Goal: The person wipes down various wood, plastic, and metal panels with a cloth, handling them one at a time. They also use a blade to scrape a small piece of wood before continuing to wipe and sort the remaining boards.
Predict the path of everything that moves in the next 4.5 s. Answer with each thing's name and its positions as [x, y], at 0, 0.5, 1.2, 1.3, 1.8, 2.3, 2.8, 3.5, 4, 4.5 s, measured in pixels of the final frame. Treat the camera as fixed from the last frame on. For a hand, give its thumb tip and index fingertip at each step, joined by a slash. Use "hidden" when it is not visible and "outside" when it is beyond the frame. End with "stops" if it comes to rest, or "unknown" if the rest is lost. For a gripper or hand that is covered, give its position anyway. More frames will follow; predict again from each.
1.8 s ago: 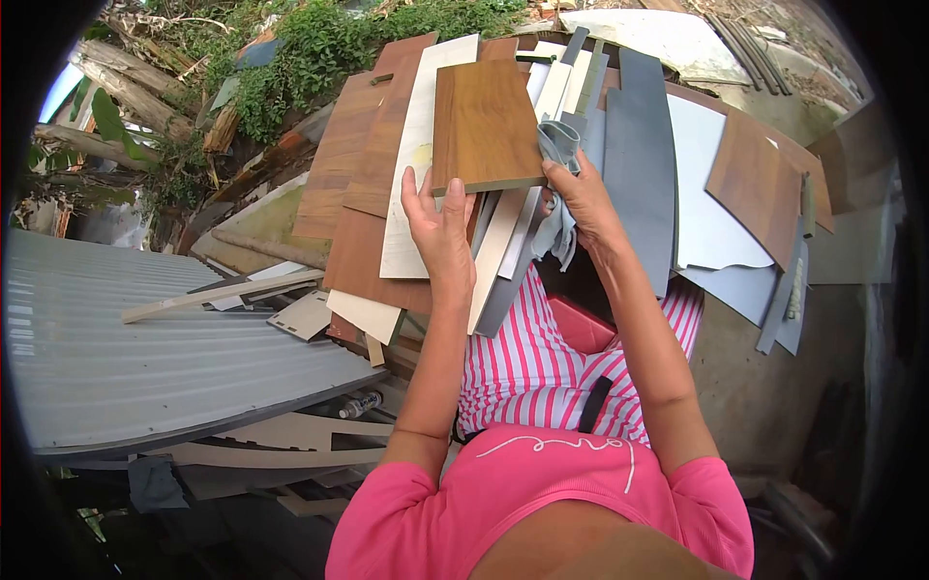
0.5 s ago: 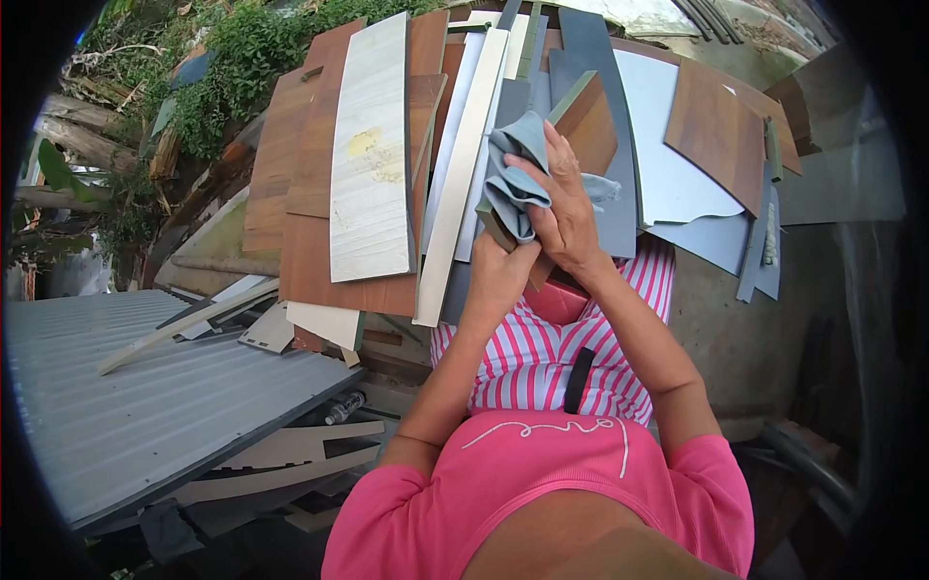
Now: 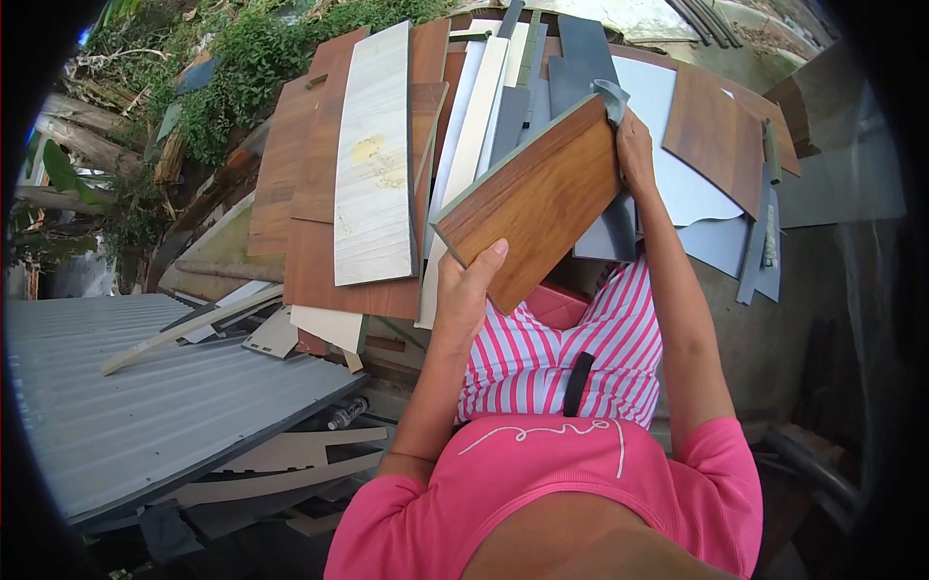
blue-grey cloth: [611, 101] [636, 164] [648, 219] [638, 230] [604, 201] [546, 131] [620, 284] [647, 225] [685, 196] [439, 219]
small brown wood-grain board: [533, 200] [543, 170] [654, 117] [637, 103] [483, 164] [534, 199] [536, 201] [600, 150] stops
left hand: [498, 241]/[497, 221] [507, 225]/[498, 200] [546, 190]/[496, 167] [582, 213]/[508, 148] [447, 180]/[462, 155] [494, 199]/[517, 174] [477, 160]/[496, 152] [540, 238]/[555, 231] [356, 269]/[373, 252] [348, 245]/[332, 236]
right hand: [623, 105]/[615, 111] [644, 162]/[625, 146] [617, 196]/[620, 188] [613, 206]/[633, 176] [568, 234]/[583, 177] [527, 145]/[529, 101] [604, 265]/[599, 256] [637, 199]/[642, 200] [712, 172]/[700, 166] [424, 204]/[431, 191]

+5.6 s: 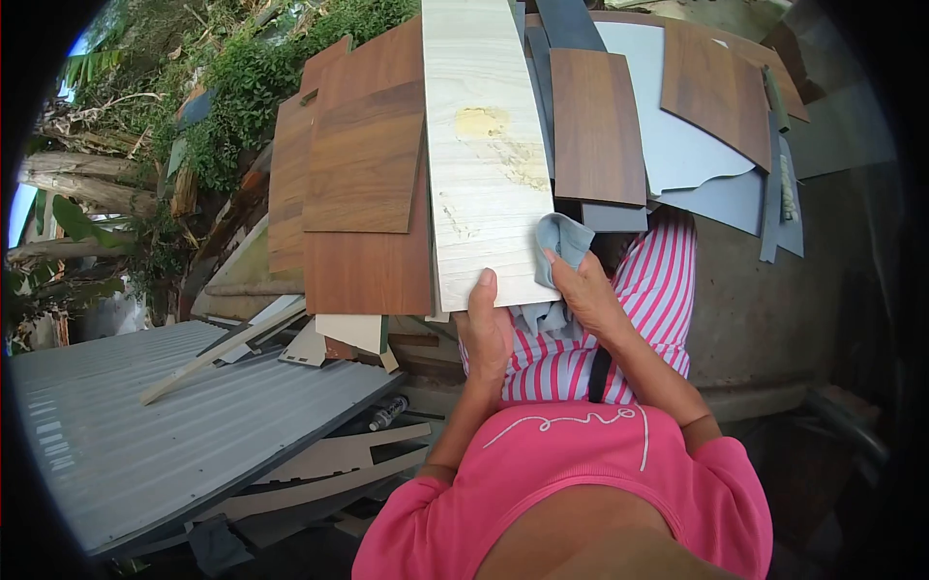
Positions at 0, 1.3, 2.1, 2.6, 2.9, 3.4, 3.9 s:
blue-grey cloth: [559, 258] [539, 96] [611, 54] [556, 139] [578, 182] [654, 181] [647, 189]
whitish plank with yellow stain: [485, 138] [498, 225] [485, 221] [497, 115] [531, 99] [570, 117] [569, 48]
left hand: [485, 275]/[473, 240] [383, 306]/[388, 278] [334, 315]/[338, 288] [388, 213]/[400, 182] [471, 188]/[469, 160] [555, 210]/[564, 211] [430, 176]/[395, 160]
right hand: [550, 250]/[539, 245] [551, 93]/[541, 92] [618, 51]/[623, 60] [582, 106]/[543, 102] [567, 167]/[539, 162] [657, 170]/[656, 182] [653, 186]/[647, 181]

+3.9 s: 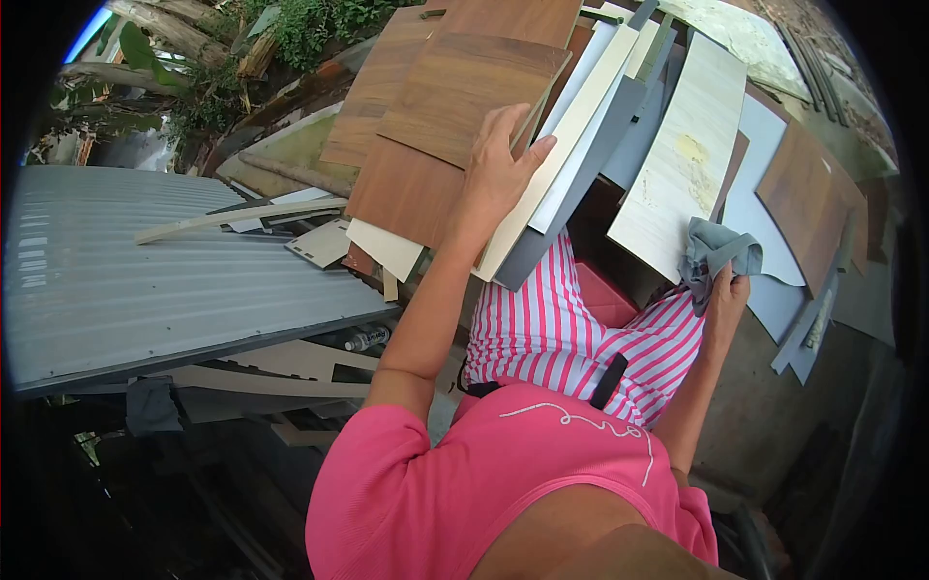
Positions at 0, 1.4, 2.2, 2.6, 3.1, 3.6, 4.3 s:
blue-grey cloth: [718, 254] [696, 236] [709, 221] [749, 221] [655, 121] [690, 204] [738, 272]
square brown wood-grain board: [472, 99] [498, 110] [607, 158] [619, 192] [625, 226] [591, 130] [635, 156]
left hand: [553, 142]/[521, 110] [438, 109]/[407, 101] [486, 138]/[484, 127] [564, 172]/[578, 169] [576, 195]/[592, 187] [542, 146]/[560, 136] [532, 138]/[560, 123]
right hand: [725, 255]/[721, 247] [702, 240]/[690, 235] [703, 211]/[686, 199] [730, 226]/[728, 222] [602, 149]/[610, 102] [642, 228]/[666, 194] [728, 256]/[723, 228]

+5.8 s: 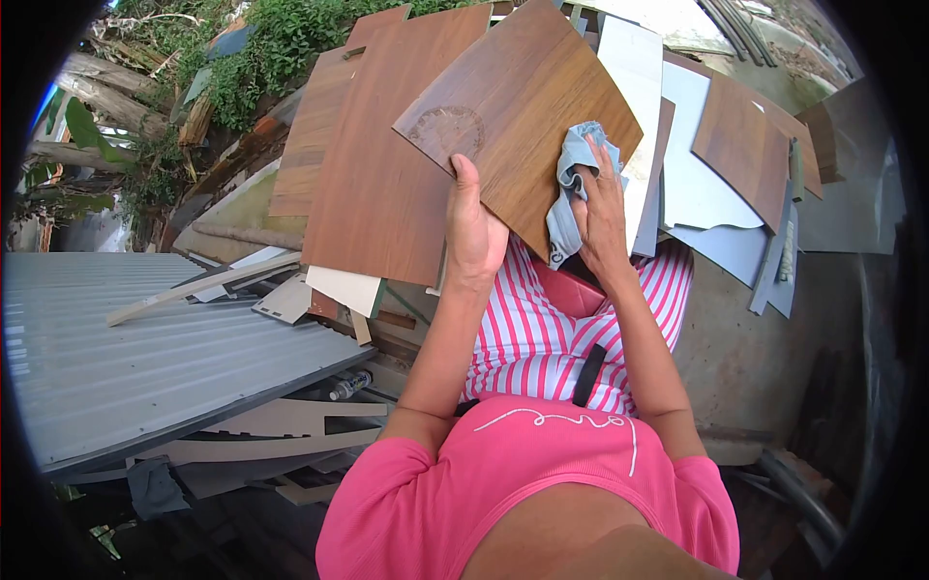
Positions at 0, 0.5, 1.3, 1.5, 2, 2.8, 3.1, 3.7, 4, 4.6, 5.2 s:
blue-grey cloth: [579, 181] [657, 193] [640, 137] [663, 175] [685, 254] [753, 246] [781, 246] [584, 120] [476, 89] [489, 79] [648, 210]
square brown wood-grain board: [520, 123] [520, 133] [543, 180] [548, 178] [598, 155] [743, 148] stops
large reddish-brown panel: [377, 167] [377, 167] [377, 167] [377, 167] [377, 167] [377, 167] [377, 167] [362, 183] [363, 168] [368, 154] [490, 173]
left hand: [455, 155]/[489, 130] [423, 158]/[458, 132] [458, 183]/[491, 168] [454, 169]/[488, 155] [516, 146]/[540, 136] [552, 207]/[575, 206] [418, 221]/[447, 212] [379, 276]/[394, 283] [372, 265]/[399, 259] [373, 285]/[382, 265] [371, 219]/[389, 201]
right hand: [579, 203]/[569, 169] [677, 185]/[670, 166] [642, 143]/[646, 132] [664, 176]/[656, 169] [711, 239]/[674, 237] [775, 206]/[766, 202] [787, 199]/[796, 212] [609, 64]/[581, 73] [454, 67]/[454, 71] [472, 67]/[469, 69] [657, 188]/[649, 188]

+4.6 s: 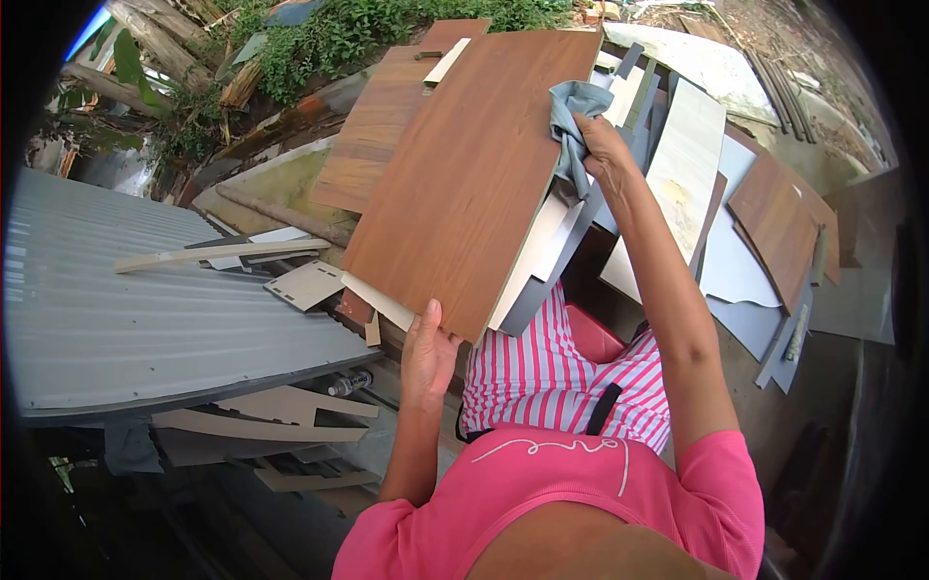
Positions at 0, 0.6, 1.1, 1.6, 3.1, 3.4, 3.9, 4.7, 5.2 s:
blue-grey cloth: [575, 123] [687, 276] [521, 309] [638, 170] [709, 201] [739, 231] [719, 324] [726, 297] [480, 346]
large reddish-brown panel: [467, 174] [568, 217] [570, 204] [557, 221] [551, 185] [529, 109] [587, 268] [562, 241] [597, 242]
left hand: [434, 302]/[439, 282] [450, 238]/[465, 222] [439, 247]/[469, 223] [424, 249]/[452, 227] [410, 230]/[429, 205] [401, 236]/[386, 172] [505, 344]/[524, 341] [428, 281]/[460, 264] [438, 289]/[477, 267]
right hand: [563, 107]/[559, 109] [700, 258]/[692, 256] [522, 343]/[518, 312] [626, 169]/[634, 148] [711, 209]/[713, 208] [766, 215]/[736, 211] [749, 282]/[723, 271] [752, 286]/[737, 270] [495, 379]/[481, 346]

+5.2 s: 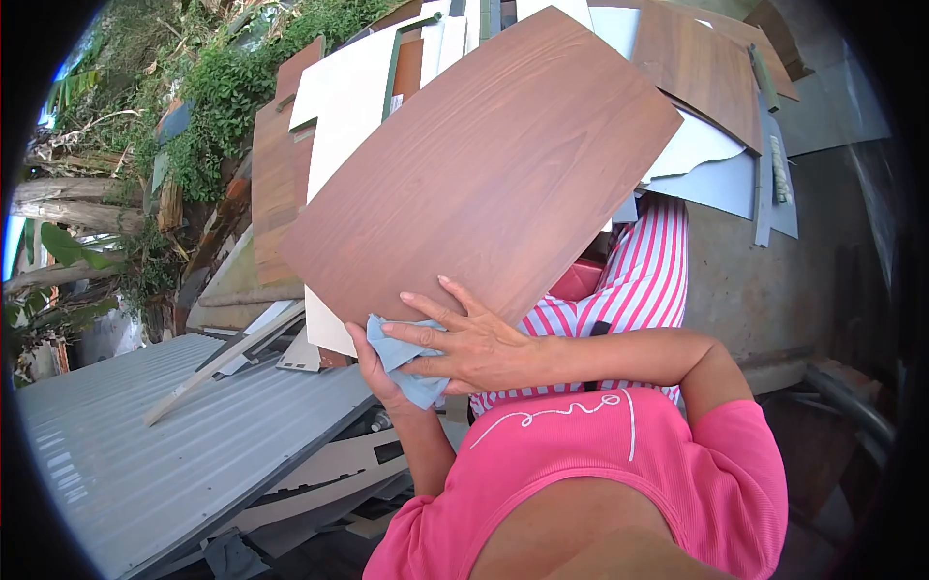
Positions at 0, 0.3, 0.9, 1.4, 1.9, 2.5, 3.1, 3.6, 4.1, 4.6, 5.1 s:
blue-grey cloth: [411, 360] [563, 130] [338, 284] [566, 23] [635, 181] [604, 292] [786, 204] [786, 185] [626, 162] [524, 193] [617, 73]
large reddish-brown panel: [486, 196] [479, 195] [485, 186] [463, 196] [491, 190] [537, 181] [739, 168] [682, 141] stops
long narrow cream strip: hidden hidden hidden hidden hidden hidden [437, 172] [437, 172] [439, 144] [463, 135] [580, 166]
left hand: [347, 329]/[374, 290] [348, 324]/[370, 289] [343, 331]/[362, 293] [362, 315]/[374, 290] unknown
right hand: [445, 381]/[406, 362] [573, 144]/[567, 116] [377, 315]/[339, 284] [571, 31]/[576, 15] [645, 208]/[641, 175] [602, 235]/[577, 222] [782, 162]/[763, 156] [790, 146]/[798, 148] [648, 131]/[624, 131] [561, 171]/[528, 161] [618, 54]/[595, 58]

